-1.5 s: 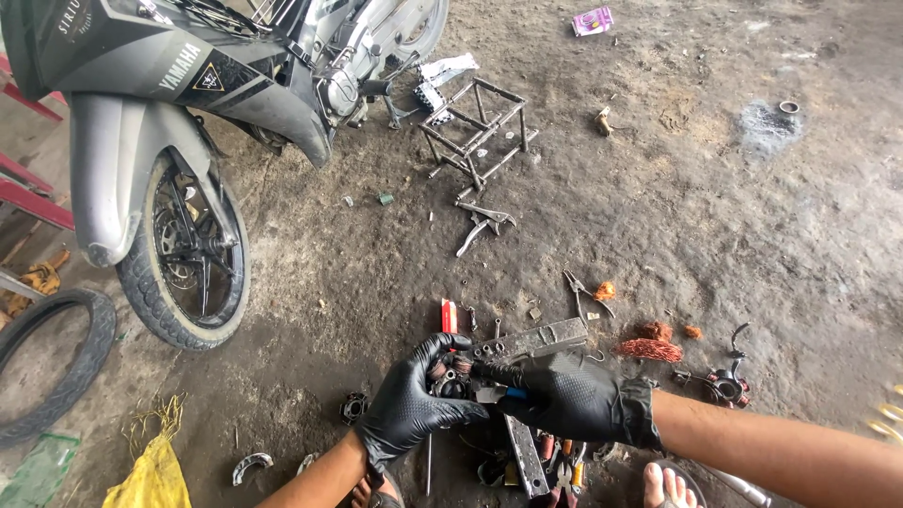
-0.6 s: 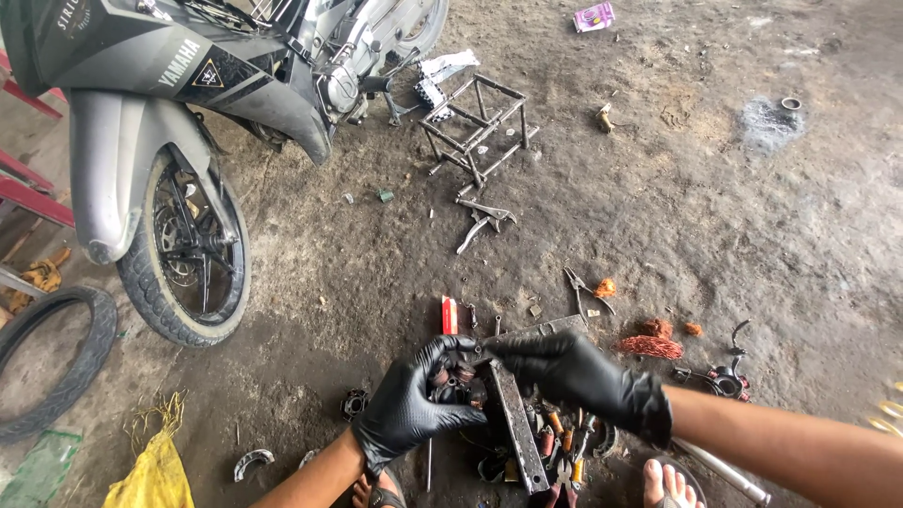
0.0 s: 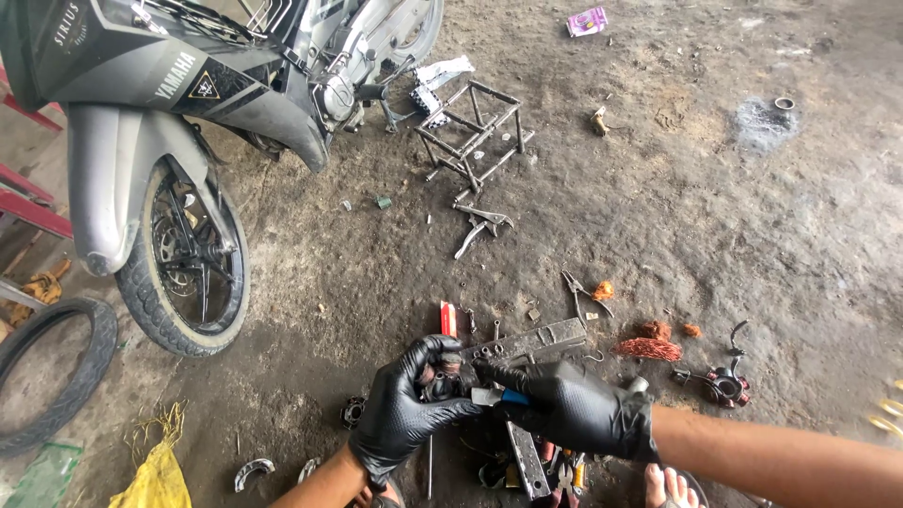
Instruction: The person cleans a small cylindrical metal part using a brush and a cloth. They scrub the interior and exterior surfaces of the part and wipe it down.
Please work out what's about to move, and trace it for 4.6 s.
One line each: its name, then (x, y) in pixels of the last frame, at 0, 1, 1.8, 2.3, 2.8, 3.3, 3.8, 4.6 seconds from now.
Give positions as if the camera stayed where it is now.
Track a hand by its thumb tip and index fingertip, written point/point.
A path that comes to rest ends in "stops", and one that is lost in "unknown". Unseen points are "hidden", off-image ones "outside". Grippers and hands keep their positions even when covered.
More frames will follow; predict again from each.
blue utility knife: (511, 397) (513, 391) (514, 394) (513, 395) (510, 394) (506, 391) (502, 389) (540, 451)
left hand: (478, 409)/(462, 351) (485, 392)/(460, 337) (485, 398)/(467, 347) (485, 396)/(469, 360) (482, 390)/(466, 358) (480, 383)/(462, 353) (476, 380)/(460, 354) (470, 374)/(457, 351)
right hand: (512, 416)/(479, 372) (510, 407)/(484, 366) (507, 409)/(481, 370) (509, 409)/(478, 373) (505, 409)/(477, 369) (499, 399)/(483, 368) (494, 401)/(480, 368) (500, 383)/(482, 368)

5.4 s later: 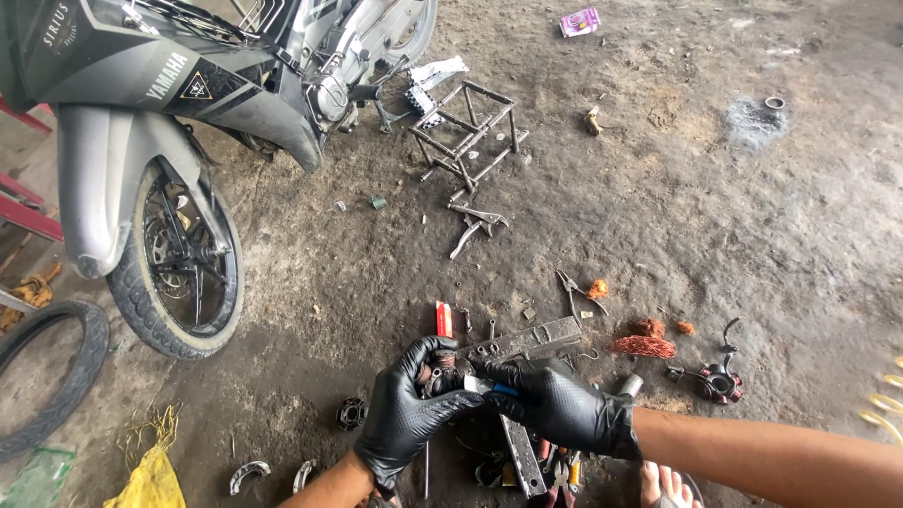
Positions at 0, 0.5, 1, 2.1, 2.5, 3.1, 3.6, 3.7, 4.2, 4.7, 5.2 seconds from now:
small round stator with copper coils: (439, 374) (442, 375) (443, 378) (442, 380) (449, 384) (441, 398) (439, 401) (439, 400) (442, 394) (452, 400) (449, 401)
blue utility knife: (504, 391) (506, 390) (505, 389) (500, 391) (504, 387) (510, 420) (530, 439) (542, 443) (510, 424) (509, 424) (518, 435)
left hand: (474, 398)/(457, 350) (477, 398)/(460, 354) (477, 390)/(461, 355) (471, 389)/(456, 355) (472, 395)/(461, 351) (463, 437)/(468, 379) (459, 446)/(465, 386) (458, 446)/(463, 385) (459, 433)/(469, 368) (469, 446)/(483, 377) (469, 449)/(481, 378)
right hand: (497, 402)/(470, 361) (502, 405)/(472, 368) (503, 400)/(475, 368) (491, 401)/(469, 369) (491, 398)/(469, 371) (503, 425)/(477, 412) (496, 427)/(467, 406) (495, 423)/(471, 406) (503, 425)/(471, 394) (507, 435)/(482, 418) (507, 440)/(482, 433)

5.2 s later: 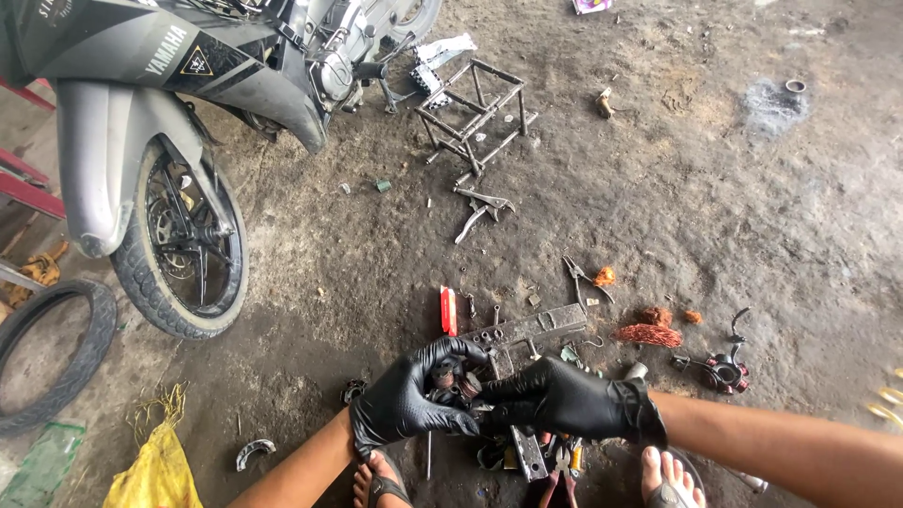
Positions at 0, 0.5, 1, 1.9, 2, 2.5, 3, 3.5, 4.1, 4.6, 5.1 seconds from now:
small round stator with copper coils: (453, 384) (454, 392) (449, 387) (462, 397) (461, 388) (436, 370) (445, 361) (445, 356) (440, 358) stops
blue utility knife: (522, 418) (543, 430) (551, 427) (557, 373) (563, 378) (517, 383) (512, 378) (508, 372) (501, 366) stops
left hand: (473, 432)/(486, 362) (470, 434)/(482, 364) (467, 432)/(479, 361) (459, 437)/(482, 434) (459, 430)/(481, 425) (461, 393)/(450, 355) (469, 366)/(458, 333) (476, 365)/(457, 328) (473, 359)/(460, 331) (475, 366)/(458, 339) (473, 363)/(456, 339)
right hand: (511, 423)/(486, 415) (502, 414)/(482, 404) (506, 406)/(482, 392) (515, 327)/(515, 352) (518, 330)/(509, 338) (511, 396)/(497, 382) (497, 389)/(471, 347) (496, 381)/(476, 345) (504, 377)/(476, 341) (487, 380)/(468, 353) (489, 384)/(471, 361)

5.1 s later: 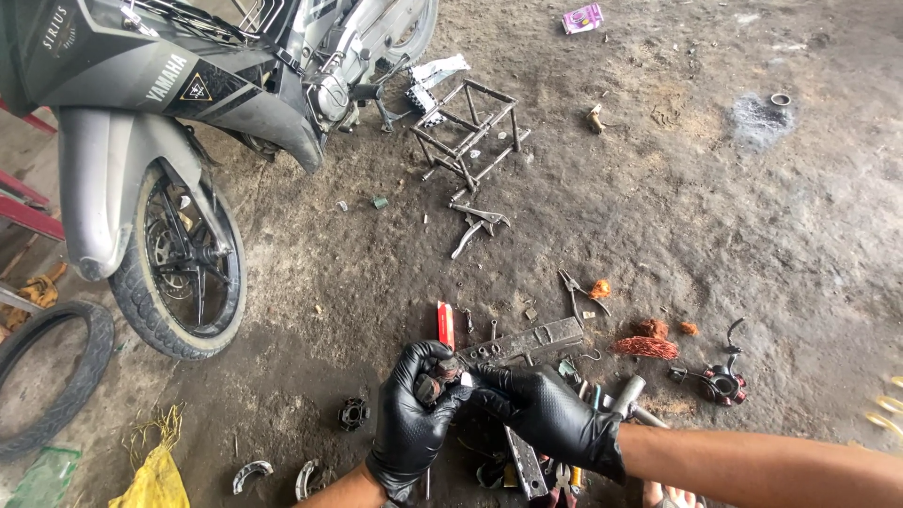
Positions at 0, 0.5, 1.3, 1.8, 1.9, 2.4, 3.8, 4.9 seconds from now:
small round stator with copper coils: (436, 380) (433, 376) (438, 389) (439, 391) (440, 395) (441, 400) (451, 410) (446, 409)
blue utility knife: (497, 391) (493, 386) (499, 391) (504, 399) (503, 401) (501, 404) (549, 424) (511, 426)
left hand: (470, 381)/(453, 358) (465, 374)/(449, 353) (472, 388)/(456, 372) (472, 404)/(459, 375) (473, 406)/(460, 379) (468, 415)/(457, 384) (463, 417)/(462, 402) (459, 419)/(459, 396)
right hand: (486, 402)/(468, 379) (487, 391)/(467, 371) (500, 407)/(472, 374) (500, 411)/(470, 378) (501, 414)/(471, 383) (497, 421)/(469, 392) (491, 388)/(479, 393) (503, 433)/(490, 423)

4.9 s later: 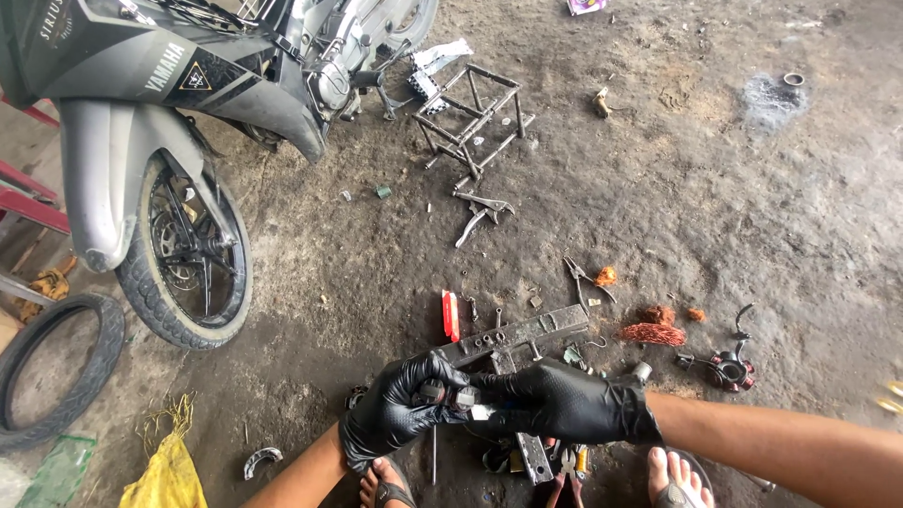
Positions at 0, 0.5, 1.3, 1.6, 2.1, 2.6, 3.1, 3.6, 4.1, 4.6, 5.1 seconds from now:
small round stator with copper coils: (447, 398) (445, 391) (444, 403) (446, 402) (458, 408) (448, 416) (447, 413) stops
blue utility knife: (512, 415) (510, 406) (508, 406) (506, 400) (508, 398) (513, 409) (509, 410) (507, 407) (503, 406) stops
left hand: (460, 408)/(460, 385) (461, 410)/(461, 382) (460, 419)/(458, 399) (463, 415)/(454, 399) (454, 421)/(459, 417) (453, 423)/(458, 421) (465, 423)/(457, 412) (463, 418)/(453, 408) (459, 419)/(449, 410) (462, 416)/(460, 406) (458, 419)/(452, 409)
right hand: (505, 422)/(491, 411) (504, 424)/(474, 390) (503, 426)/(490, 410) (501, 418)/(475, 391) (492, 410)/(474, 396) (511, 428)/(482, 395) (504, 425)/(472, 382) (500, 425)/(476, 397) (502, 427)/(468, 387) (492, 408)/(471, 385) (497, 418)/(466, 380)

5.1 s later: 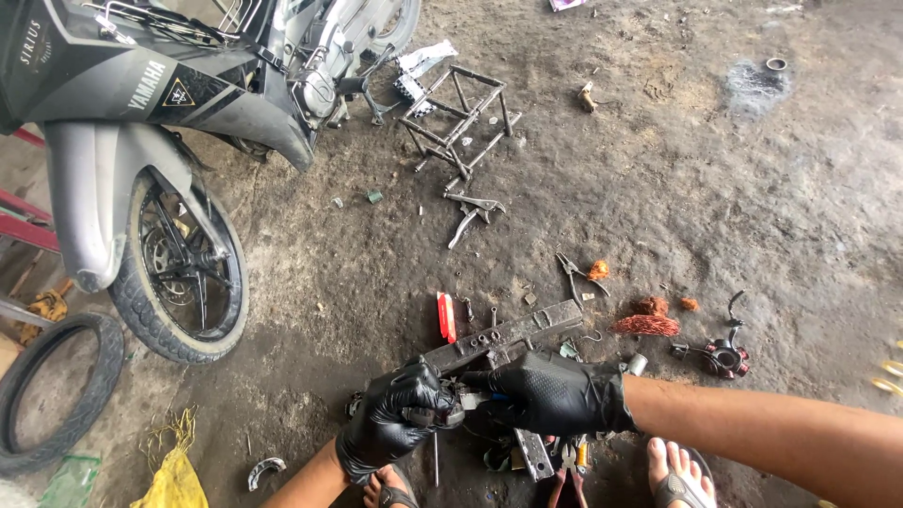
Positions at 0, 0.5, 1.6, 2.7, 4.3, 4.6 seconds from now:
small round stator with copper coils: (436, 411) (441, 414) (451, 408) (456, 416) (452, 406) (451, 400)
blue utility knife: (498, 398) (500, 402) (503, 403) (502, 409) (557, 424) (553, 423)
left hand: (453, 420)/(447, 411) (456, 426)/(449, 416) (441, 437)/(456, 426) (447, 440)/(458, 430) (445, 455)/(442, 450) (445, 439)/(451, 434)
right hand: (493, 417)/(461, 380) (496, 417)/(465, 384) (498, 423)/(467, 390) (500, 421)/(494, 409) (482, 392)/(464, 385) (502, 389)/(488, 391)

